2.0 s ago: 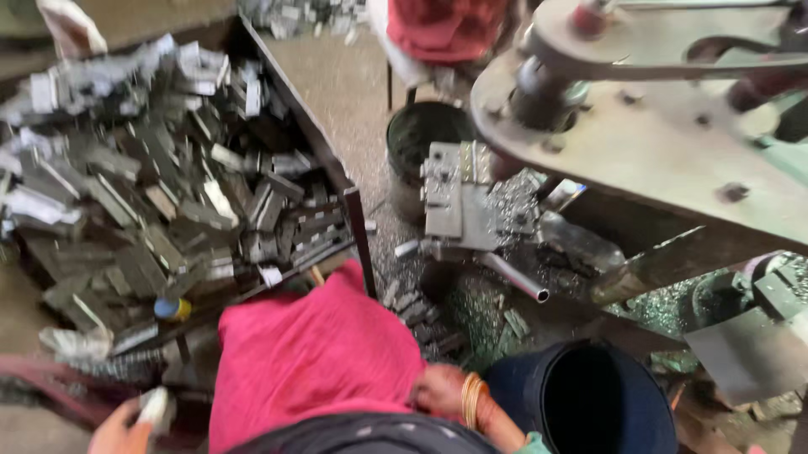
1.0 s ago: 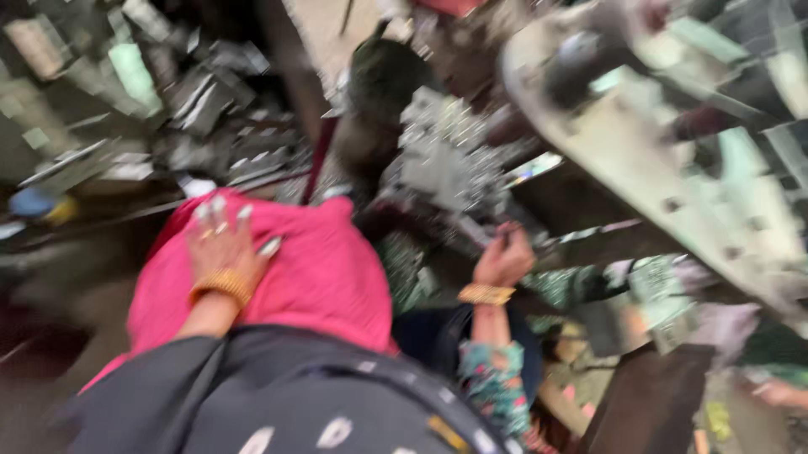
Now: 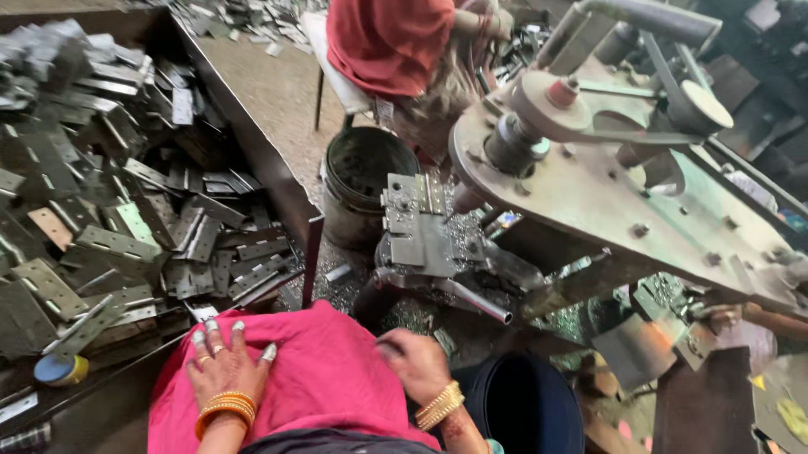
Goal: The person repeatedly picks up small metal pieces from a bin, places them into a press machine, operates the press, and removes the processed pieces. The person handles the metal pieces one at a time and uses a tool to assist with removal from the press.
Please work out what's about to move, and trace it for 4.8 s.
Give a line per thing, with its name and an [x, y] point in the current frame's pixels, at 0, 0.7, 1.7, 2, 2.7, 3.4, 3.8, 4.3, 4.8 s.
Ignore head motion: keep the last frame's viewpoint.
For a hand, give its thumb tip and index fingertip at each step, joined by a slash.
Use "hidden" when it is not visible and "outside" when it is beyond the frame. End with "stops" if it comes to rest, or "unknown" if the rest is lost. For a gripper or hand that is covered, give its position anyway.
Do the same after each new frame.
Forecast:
steel tube press lever: [480, 303] [480, 303] [480, 303] [480, 303] [480, 303] [460, 276] [454, 287] [453, 287] [460, 286]
left hand: [274, 350]/[237, 322] [276, 347]/[239, 321] [282, 335]/[245, 310] [283, 342]/[247, 314] [274, 337]/[236, 312] [265, 300]/[245, 275] [249, 288]/[237, 284] [241, 290]/[219, 278] [229, 293]/[221, 282]
right hand: [381, 354]/[382, 346] [468, 417]/[430, 405] [550, 403]/[447, 284] [376, 403]/[360, 317] [466, 398]/[452, 329] [461, 269]/[472, 258] [458, 277]/[466, 266] [461, 278]/[469, 270] [469, 277]/[478, 269]

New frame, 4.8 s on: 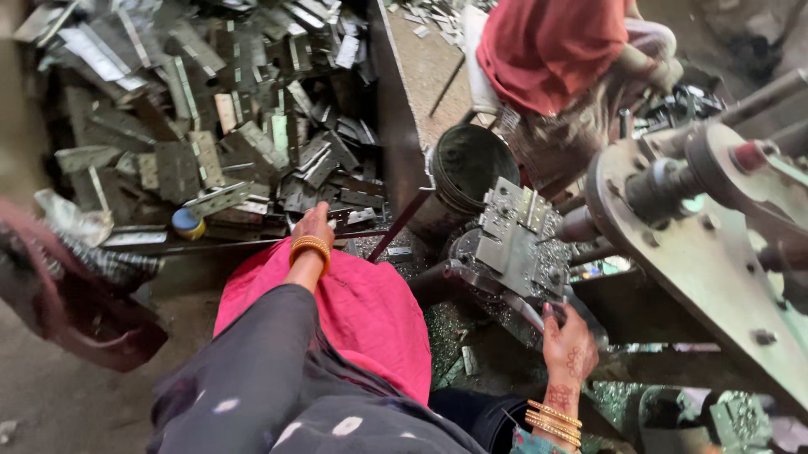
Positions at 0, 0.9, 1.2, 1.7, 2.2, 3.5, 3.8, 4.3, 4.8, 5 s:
steel tube press lever: [528, 313] [527, 308] [517, 319] [510, 322] [484, 331] [477, 337] [510, 327] [527, 331] [525, 325] [516, 328]
steel butt hinge: [331, 217] [364, 248] [520, 240] [515, 242] [518, 235] [523, 217] [520, 227] [516, 254] stops
left hand: [325, 223]/[323, 211] [366, 242]/[371, 232] [518, 254]/[520, 252] [514, 269]/[506, 265] [513, 268]/[506, 264] [518, 239]/[520, 225] [508, 257]/[508, 247] [532, 256]/[529, 249] [510, 275]/[505, 267] [517, 267]/[511, 262]
right hand: [544, 308]/[554, 305] [526, 317]/[540, 315] [512, 337]/[527, 332] [504, 337]/[512, 329] [473, 351]/[481, 347] [472, 353]/[477, 354] [517, 340]/[529, 337] [542, 321]/[545, 325] [523, 323]/[535, 319] [514, 343]/[526, 340]

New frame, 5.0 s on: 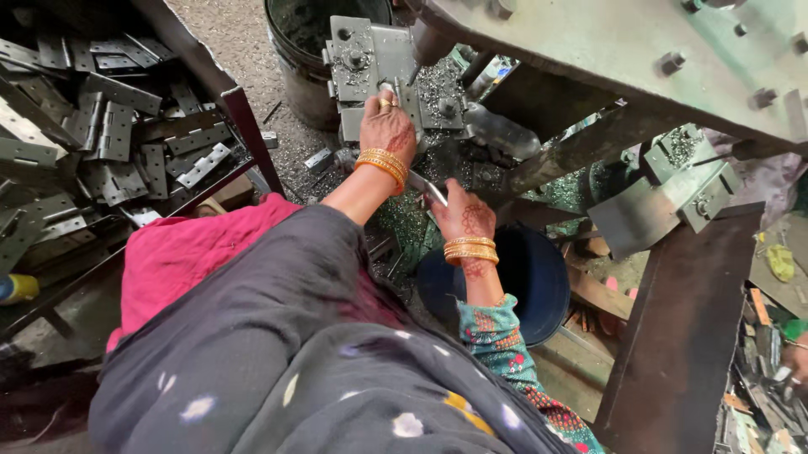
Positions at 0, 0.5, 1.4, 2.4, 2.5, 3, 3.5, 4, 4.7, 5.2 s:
steel tube press lever: [432, 192] [421, 207] [411, 213] [465, 210] [465, 210] [465, 210] [465, 210] [426, 195] [413, 227] [445, 196]
steel butt hinge: [400, 103] [388, 99] [381, 78] [405, 80] [405, 80] [405, 80] [405, 80] [405, 80] [391, 79] [381, 86]
left hand: [402, 126]/[394, 122] [393, 126]/[389, 127] [370, 123]/[369, 95] [415, 268]/[426, 232] [427, 275]/[446, 242] [441, 288]/[462, 267] [434, 274]/[439, 238] [361, 231]/[356, 209] [384, 107]/[382, 99] [271, 175]/[265, 166]
right hand: [440, 205]/[450, 194] [424, 225]/[438, 234] [410, 234]/[423, 232] [631, 326]/[766, 371] [672, 389]/outside outside [717, 430]/outside [431, 216]/[444, 204] [412, 244]/[425, 245] [450, 209]/[455, 198]

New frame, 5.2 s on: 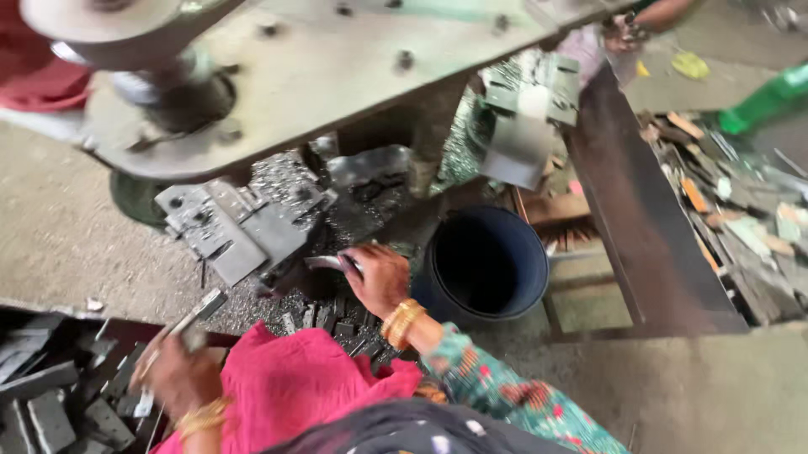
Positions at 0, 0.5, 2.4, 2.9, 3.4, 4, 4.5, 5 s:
steel tube press lever: [331, 262] [354, 263] hidden hidden [338, 288] [332, 286] [324, 302] [303, 313]
left hand: [197, 340]/[188, 337] [176, 397]/[131, 398] [211, 384]/[195, 384] [193, 402]/[177, 404] [179, 433]/outside [177, 419]/[139, 426] [135, 440]/outside outside

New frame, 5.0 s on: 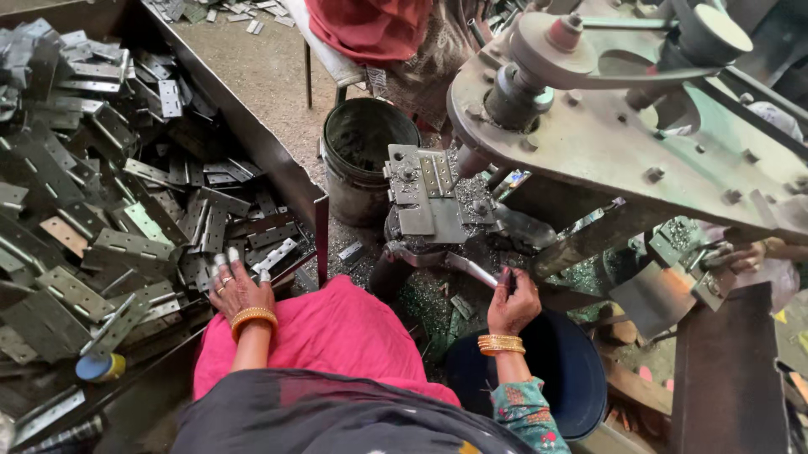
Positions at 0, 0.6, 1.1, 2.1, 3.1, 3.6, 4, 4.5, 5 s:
steel tube press lever: [475, 271] [442, 349] [442, 349] [442, 349] [468, 268] [470, 267] [463, 268] [467, 270] [459, 265]
steel butt hinge: hidden hidden hidden hidden hidden hidden hidden [230, 237] [260, 246]
left hand: [264, 275]/[230, 258] [343, 287]/[326, 238] [361, 329]/[352, 295] [328, 383]/[320, 382] [245, 278]/[228, 260] [226, 228]/[224, 229] [222, 240]/[212, 235] [221, 246]/[219, 227] [250, 264]/[247, 243]
right hand: [507, 269]/[509, 269] outside outside outside [491, 262]/[500, 263] [492, 269]/[502, 273] [484, 273]/[492, 277] [485, 275]/[494, 275] [474, 269]/[484, 262]

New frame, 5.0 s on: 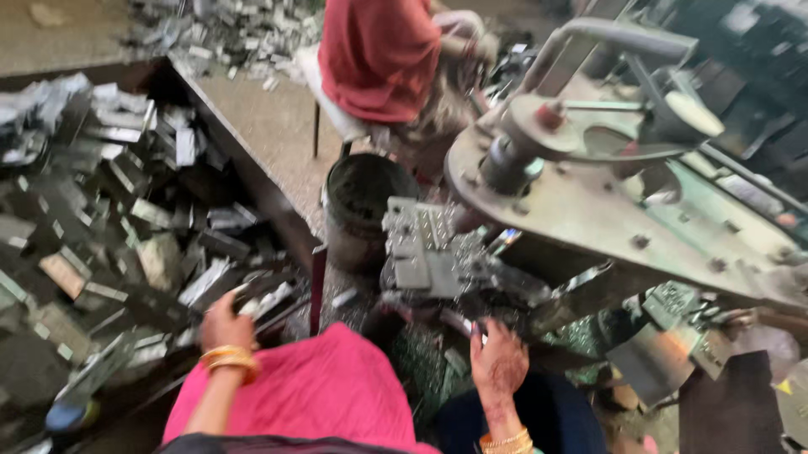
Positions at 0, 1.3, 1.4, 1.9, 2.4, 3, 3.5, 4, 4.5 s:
steel tube press lever: [460, 324] [477, 337] [477, 337] [477, 337] [477, 337] [458, 323] [442, 348] [448, 352] [451, 344]
steel butt hinge: [256, 296] [392, 358] [394, 358] [395, 363] [426, 329] [436, 269] [434, 259] [431, 253] [429, 227]
left hand: [245, 315]/[243, 292] [388, 359]/[395, 341] [394, 360]/[395, 343] [389, 352]/[387, 340] [407, 340]/[413, 321] [434, 285]/[427, 268] [433, 277]/[425, 265] [428, 269]/[423, 264] [427, 256]/[424, 247]
right hand: [475, 329]/[485, 322] [386, 382]/[392, 343] [388, 377]/[393, 342] [409, 367]/[400, 348] [438, 339]/[433, 318] [468, 335]/[474, 331] [445, 372]/[455, 370] [452, 374]/[464, 378] [452, 376]/[465, 379]

